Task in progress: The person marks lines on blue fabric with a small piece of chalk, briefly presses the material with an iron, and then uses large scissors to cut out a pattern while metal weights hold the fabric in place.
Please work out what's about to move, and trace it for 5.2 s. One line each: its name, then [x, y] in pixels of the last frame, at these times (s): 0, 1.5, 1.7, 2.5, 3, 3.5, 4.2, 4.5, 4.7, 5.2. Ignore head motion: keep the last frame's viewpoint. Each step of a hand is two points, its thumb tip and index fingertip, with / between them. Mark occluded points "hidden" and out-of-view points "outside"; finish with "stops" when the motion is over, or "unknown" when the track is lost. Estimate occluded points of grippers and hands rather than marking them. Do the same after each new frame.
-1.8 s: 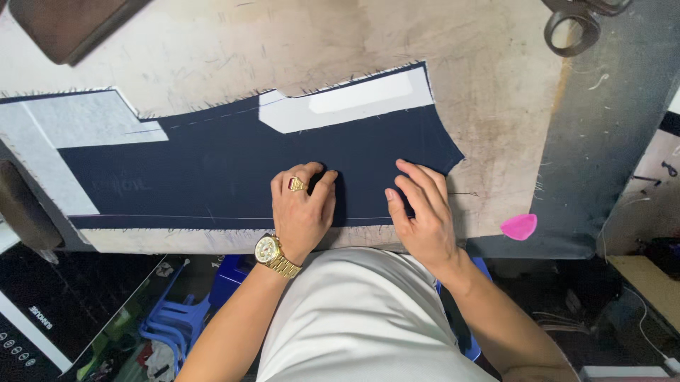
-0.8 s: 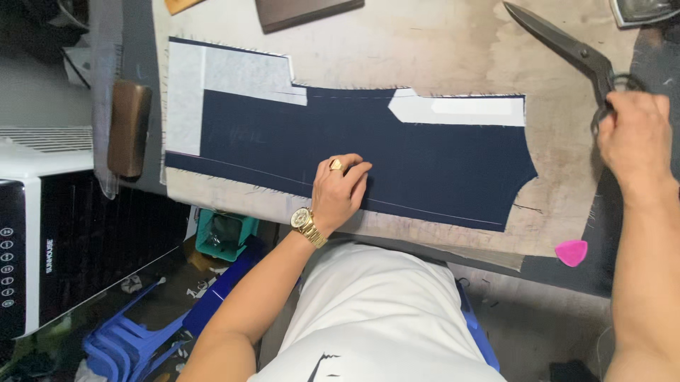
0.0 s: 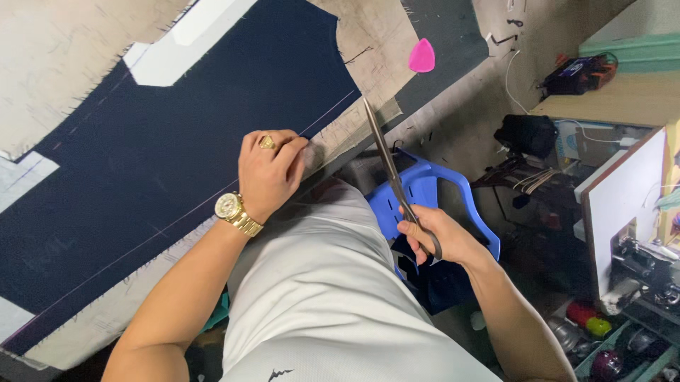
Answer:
large tailor's scissors: [395, 180] [391, 151] [391, 152] [391, 155] [389, 155] [389, 156] [379, 149] [379, 148] [379, 148] [376, 141]
navy fabric panel with white interfacing: [133, 159] [133, 159] [133, 159] [133, 159] [133, 159] [133, 159] [206, 135] stops
left hand: [300, 147]/[304, 142] [344, 96]/[346, 94] stops
right hand: [398, 223]/[396, 229] [412, 196]/[405, 190] [410, 197]/[404, 190] [408, 201]/[401, 193] [404, 202]/[401, 192] [407, 206]/[400, 196] [390, 202]/[390, 189] [389, 202]/[389, 188] [388, 201]/[389, 189] [385, 197]/[383, 183]

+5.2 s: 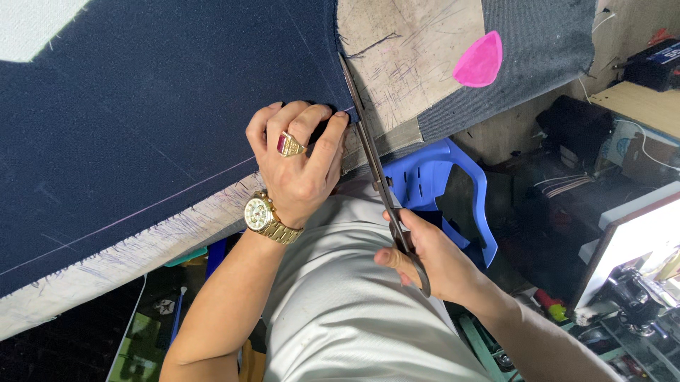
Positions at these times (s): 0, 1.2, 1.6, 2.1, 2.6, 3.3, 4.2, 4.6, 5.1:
large tailor's scissors: [381, 181] [361, 182] [357, 183] [346, 181] [338, 173] [323, 169] [307, 158] [296, 158] [293, 140]
navy fabric panel with white interfacing: [143, 119] [101, 99] [94, 97] [87, 89] [76, 82] [69, 67] [63, 61] [57, 67] [56, 65]
left hand: [341, 121]/[344, 117] [327, 120]/[326, 117] [319, 117]/[320, 115] [316, 111]/[317, 113] [300, 100]/[300, 103] [287, 93]/[287, 93] [276, 85]/[276, 94] [266, 81]/[266, 91] [254, 67]/[254, 76]
right hand: [374, 255]/[380, 221] [341, 250]/[355, 227] [337, 251]/[347, 228] [325, 246]/[335, 228] [313, 239]/[327, 221] [288, 234]/[302, 220] [267, 214]/[281, 205] [253, 214]/[267, 205] [234, 189]/[258, 186]

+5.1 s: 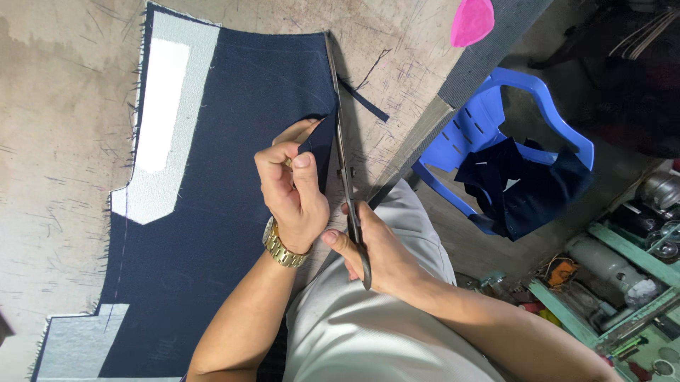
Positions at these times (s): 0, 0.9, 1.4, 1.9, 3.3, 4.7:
large tailor's scissors: [345, 173] [519, 193] [496, 62] [481, 29] [475, 31] [462, 37]
navy fabric panel with white interfacing: [197, 218] [201, 242] [260, 184] stops
left hand: [301, 153]/[303, 157] [334, 160]/[339, 151] [323, 133]/[321, 122] [324, 122]/[316, 113] [328, 72]/[319, 77] [322, 92]/[312, 82]
right hand: [325, 233]/[337, 218] [497, 228]/[504, 239] [558, 104]/[532, 97] [567, 56]/[536, 50] [565, 69]/[523, 50] [527, 89]/[507, 61]

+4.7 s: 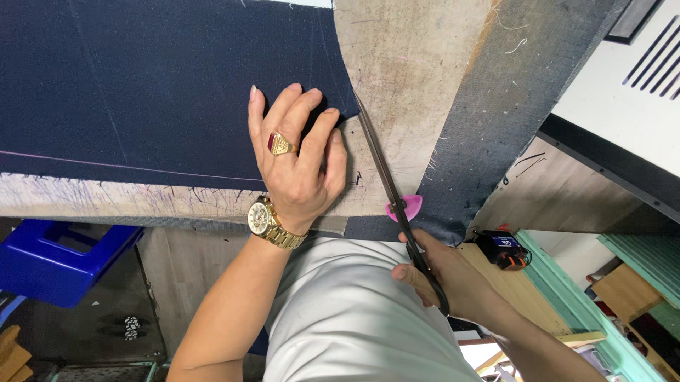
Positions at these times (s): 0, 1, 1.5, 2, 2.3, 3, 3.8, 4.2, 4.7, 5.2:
large tailor's scissors: [398, 207] [389, 199] [399, 217] [393, 200] [387, 195] [382, 193] [358, 139] [354, 139] [348, 119] [346, 112]
left hand: [332, 128]/[336, 115] [327, 125]/[335, 114] [349, 130]/[338, 88] [335, 115]/[340, 102] [337, 117]/[342, 104] [337, 115]/[343, 101] [332, 116]/[340, 104] [330, 113]/[338, 102] [326, 113]/[335, 101] [330, 122]/[336, 105]
right hand: [395, 273]/[396, 246] [375, 269]/[383, 238] [417, 267]/[397, 257] [398, 274]/[394, 238] [387, 267]/[383, 231] [381, 265]/[376, 234] [337, 209]/[347, 186] [334, 209]/[340, 191] [318, 195]/[330, 182] [317, 185]/[326, 192]

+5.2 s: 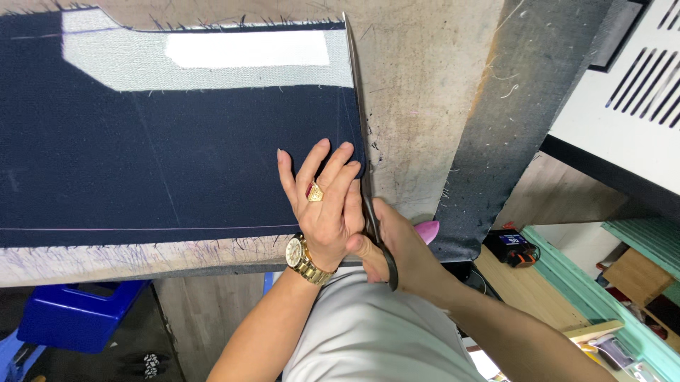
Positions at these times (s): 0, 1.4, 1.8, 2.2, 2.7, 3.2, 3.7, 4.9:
large tailor's scissors: [364, 164] [512, 75] [498, 45] [481, 49] [478, 52] [458, 52] [454, 51] [423, 43]
left hand: [358, 182]/[360, 166] [323, 135]/[334, 123] [317, 134]/[334, 124] [317, 133]/[332, 124] [323, 130]/[334, 121] [321, 128]/[334, 121] [326, 127]/[337, 119] [324, 126]/[334, 113]
right hand: [348, 233]/[352, 234] [575, 148]/[539, 112] [583, 112]/[541, 66] [563, 113]/[516, 71] [554, 112]/[522, 82] [540, 125]/[506, 79] [520, 109]/[503, 82] [502, 115]/[480, 70]

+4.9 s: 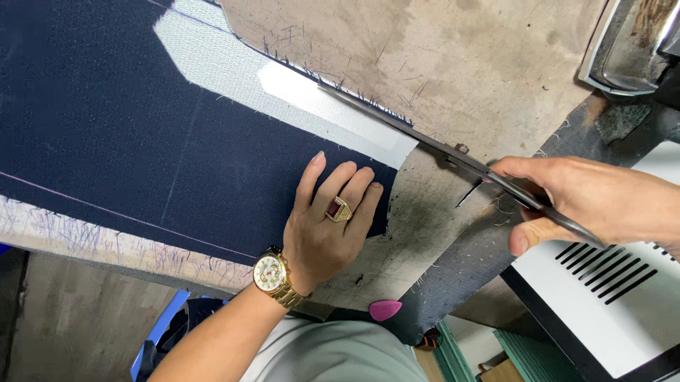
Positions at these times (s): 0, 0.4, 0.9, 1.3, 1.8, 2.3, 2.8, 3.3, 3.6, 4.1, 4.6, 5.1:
large tailor's scissors: [459, 157] [436, 144] [434, 144] [419, 140] [438, 154] [484, 225] [413, 155] [402, 144] [398, 149] [396, 153] [385, 154] [362, 172]
navy fabric panel with white interfacing: [186, 127] [186, 127] [186, 127] [186, 127] [186, 127] [65, 100] [65, 91] [68, 96] [67, 91] [72, 90] [74, 87] [84, 90]
left hand: [367, 197]/[377, 187] [369, 193]/[378, 186] [369, 193]/[378, 186] [370, 193]/[379, 184] [369, 193]/[381, 187] [374, 180]/[366, 162] [316, 185]/[328, 153] [319, 187]/[322, 151] [321, 188]/[317, 145] [314, 189]/[303, 194] [293, 201]/[290, 201] [280, 207]/[278, 204]
right hand: [503, 246]/[494, 199] [472, 235]/[476, 196] [478, 236]/[473, 198] [450, 234]/[450, 193] [484, 246]/[469, 204] [527, 309]/[494, 258] [457, 241]/[432, 195] [436, 235]/[434, 199] [425, 244]/[446, 227] [431, 248]/[435, 226] [416, 252]/[416, 231] [364, 269]/[383, 256]

